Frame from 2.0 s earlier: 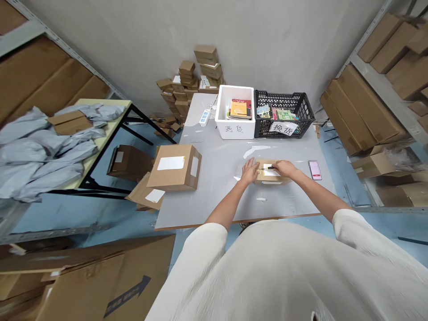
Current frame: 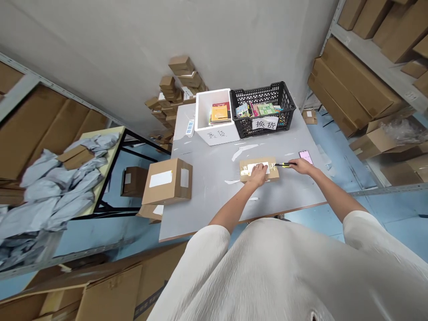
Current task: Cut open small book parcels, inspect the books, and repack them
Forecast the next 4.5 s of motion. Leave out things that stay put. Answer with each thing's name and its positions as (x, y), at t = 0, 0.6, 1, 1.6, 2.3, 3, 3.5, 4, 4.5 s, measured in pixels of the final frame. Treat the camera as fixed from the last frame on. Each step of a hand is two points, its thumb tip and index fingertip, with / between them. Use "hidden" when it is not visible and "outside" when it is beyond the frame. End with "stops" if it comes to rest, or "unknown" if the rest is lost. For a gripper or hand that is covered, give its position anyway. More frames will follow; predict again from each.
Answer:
black and yellow utility knife: (286, 165) (284, 169) (281, 168) (285, 171) (285, 172) (285, 169) (291, 164) (270, 160) (266, 161)
left hand: (265, 180)/(268, 169) (264, 182)/(266, 170) (263, 183)/(266, 171) (263, 182)/(266, 170) (261, 169)/(264, 160) (259, 171)/(265, 160) (260, 174)/(264, 161) (260, 180)/(258, 168) (248, 177)/(249, 172)
right hand: (290, 166)/(288, 166) (286, 169)/(289, 174) (286, 169)/(287, 174) (286, 174)/(288, 176) (287, 175)/(283, 170) (287, 172)/(284, 167) (293, 169)/(291, 163) (273, 165)/(271, 161) (267, 165)/(267, 164)

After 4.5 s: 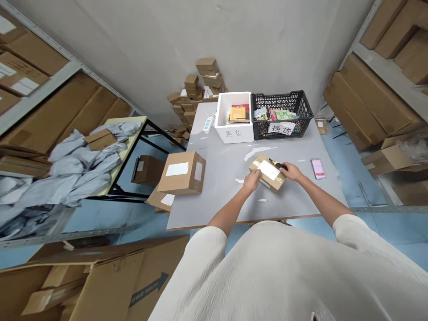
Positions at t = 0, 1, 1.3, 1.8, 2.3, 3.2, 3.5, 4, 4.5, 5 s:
small cardboard parcel box: (267, 172) (268, 170) (262, 168) (260, 171) (259, 173) (259, 172) (259, 172) (260, 172) (260, 173) (262, 175)
black and yellow utility knife: (279, 164) (281, 160) (281, 165) (288, 169) (285, 169) (292, 172) (291, 173) (286, 174) (287, 174) (295, 169)
left hand: (260, 177)/(262, 173) (273, 187)/(272, 167) (263, 181)/(268, 168) (269, 183)/(271, 172) (269, 184)/(272, 173) (272, 176)/(272, 166) (269, 172)/(272, 164) (269, 172)/(273, 160) (269, 173)/(272, 162) (272, 173)/(273, 165)
right hand: (280, 168)/(280, 167) (281, 164)/(281, 163) (281, 167)/(283, 168) (288, 171)/(289, 172) (291, 170)/(287, 170) (291, 175)/(293, 176) (291, 175)/(289, 174) (289, 178)/(285, 173) (289, 178)/(286, 173) (296, 174)/(295, 168)

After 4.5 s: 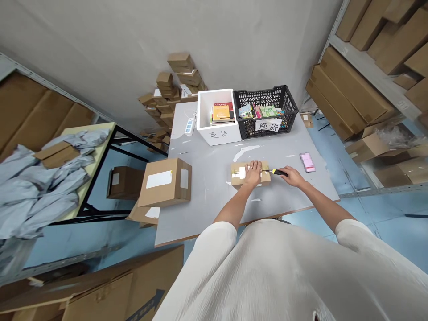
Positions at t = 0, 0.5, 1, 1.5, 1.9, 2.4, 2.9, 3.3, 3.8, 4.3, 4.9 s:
small cardboard parcel box: (251, 173) (253, 175) (259, 176) (259, 175) (259, 176) (259, 176) (258, 175) (259, 173) (259, 175) (261, 178) (261, 178)
black and yellow utility knife: (278, 171) (285, 166) (292, 169) (295, 168) (293, 171) (301, 174) stops
left hand: (260, 173)/(262, 161) (263, 172)/(264, 163) (269, 174)/(269, 166) (257, 181)/(257, 174) (252, 183)/(253, 176) (245, 182)/(241, 172) (248, 179)/(237, 166) (247, 181)/(242, 170) (242, 180)/(244, 175) (248, 195)/(251, 181) (247, 194)/(244, 176)
right hand: (280, 175)/(277, 171) (287, 170)/(285, 164) (294, 174)/(293, 170) (297, 171)/(297, 169) (295, 175)/(296, 172) (280, 170)/(277, 168) (276, 164)/(274, 162) (273, 161)/(270, 159) (271, 161)/(270, 162) (271, 166)/(269, 159) (265, 169)/(271, 161)

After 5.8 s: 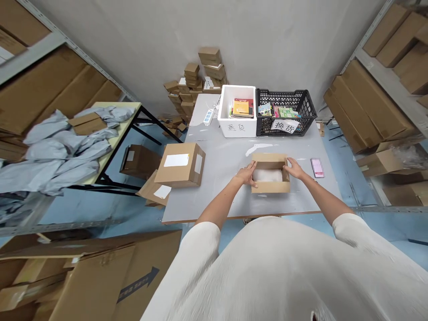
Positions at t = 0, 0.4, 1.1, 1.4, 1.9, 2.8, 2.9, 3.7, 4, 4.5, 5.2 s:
small cardboard parcel box: (270, 174) (271, 173) (271, 175) (271, 174) (270, 173) (270, 174) (270, 174) (271, 176) (270, 175) (274, 174) (256, 170)
white foam wrapping sheet: (269, 176) (269, 176) (263, 176) (260, 179) (274, 174) (274, 175) (274, 175) (271, 175) (273, 177) (277, 175) (266, 163)
left hand: (258, 188)/(258, 161) (257, 186)/(257, 161) (258, 186)/(255, 160) (259, 187)/(254, 160) (258, 187)/(254, 161) (257, 188)/(253, 161) (257, 187)/(253, 161) (257, 188)/(255, 162) (257, 189)/(254, 177) (262, 188)/(256, 181) (244, 183)/(241, 177)
right hand: (284, 166)/(285, 158) (295, 170)/(298, 163) (271, 174)/(265, 172) (262, 179)/(258, 178) (260, 180)/(255, 180) (258, 180)/(255, 180) (258, 180)/(255, 180) (262, 177)/(260, 179) (270, 172)/(269, 174) (279, 170)/(273, 170) (279, 155)/(275, 152)

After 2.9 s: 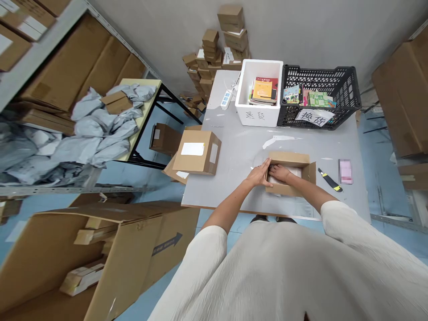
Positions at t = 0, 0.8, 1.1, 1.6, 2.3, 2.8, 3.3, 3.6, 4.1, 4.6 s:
small cardboard parcel box: (288, 174) (288, 175) (288, 175) (293, 175) (273, 167) (253, 141) (252, 138) stops
white foam wrapping sheet: (292, 173) (289, 174) (291, 178) (296, 179) (287, 166) (283, 165) (277, 178) (278, 180) stops
left hand: (272, 186)/(271, 157) (272, 186)/(272, 158) (272, 188)/(270, 174) (277, 188)/(271, 179) (259, 180)/(256, 173) (247, 156)/(240, 152) (254, 169)/(256, 160) (264, 189)/(265, 180) (265, 191)/(265, 185) (274, 191)/(272, 182)
right hand: (274, 176)/(270, 174) (278, 174)/(276, 176) (288, 172)/(287, 174) (300, 172)/(292, 171) (303, 157)/(299, 152) (304, 159)/(303, 155) (290, 173)/(290, 174) (292, 181)/(291, 183) (293, 183)/(292, 178) (288, 185)/(289, 184)

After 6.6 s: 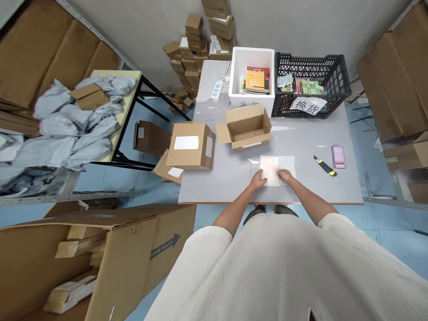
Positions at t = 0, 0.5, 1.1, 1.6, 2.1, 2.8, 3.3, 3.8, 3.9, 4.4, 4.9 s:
white foam wrapping sheet: (274, 170) (270, 170) (268, 170) (266, 172) (273, 170) (284, 169) (281, 169) (279, 168) (279, 167) (282, 164) hidden
small orange book with green picture: hidden hidden (250, 173) (236, 173) (248, 174) (258, 172) (247, 171) (242, 174) (244, 173) (253, 174) (265, 168)
left hand: (266, 179)/(263, 170) (251, 170)/(248, 167) (244, 178)/(243, 174) (231, 174)/(231, 171) (243, 174)/(242, 174) (256, 180)/(255, 172) (246, 174)/(243, 171) (232, 181)/(231, 176) (235, 181)/(236, 176) (241, 180)/(242, 176) unknown
right hand: (277, 171)/(276, 172) (262, 166)/(260, 170) (258, 173)/(258, 175) (254, 180)/(254, 173) (276, 178)/(273, 172) (267, 177)/(266, 172) (254, 169)/(252, 174) (260, 180)/(259, 177) (257, 179)/(256, 176) (261, 175)/(262, 175) (271, 171)/(273, 170)

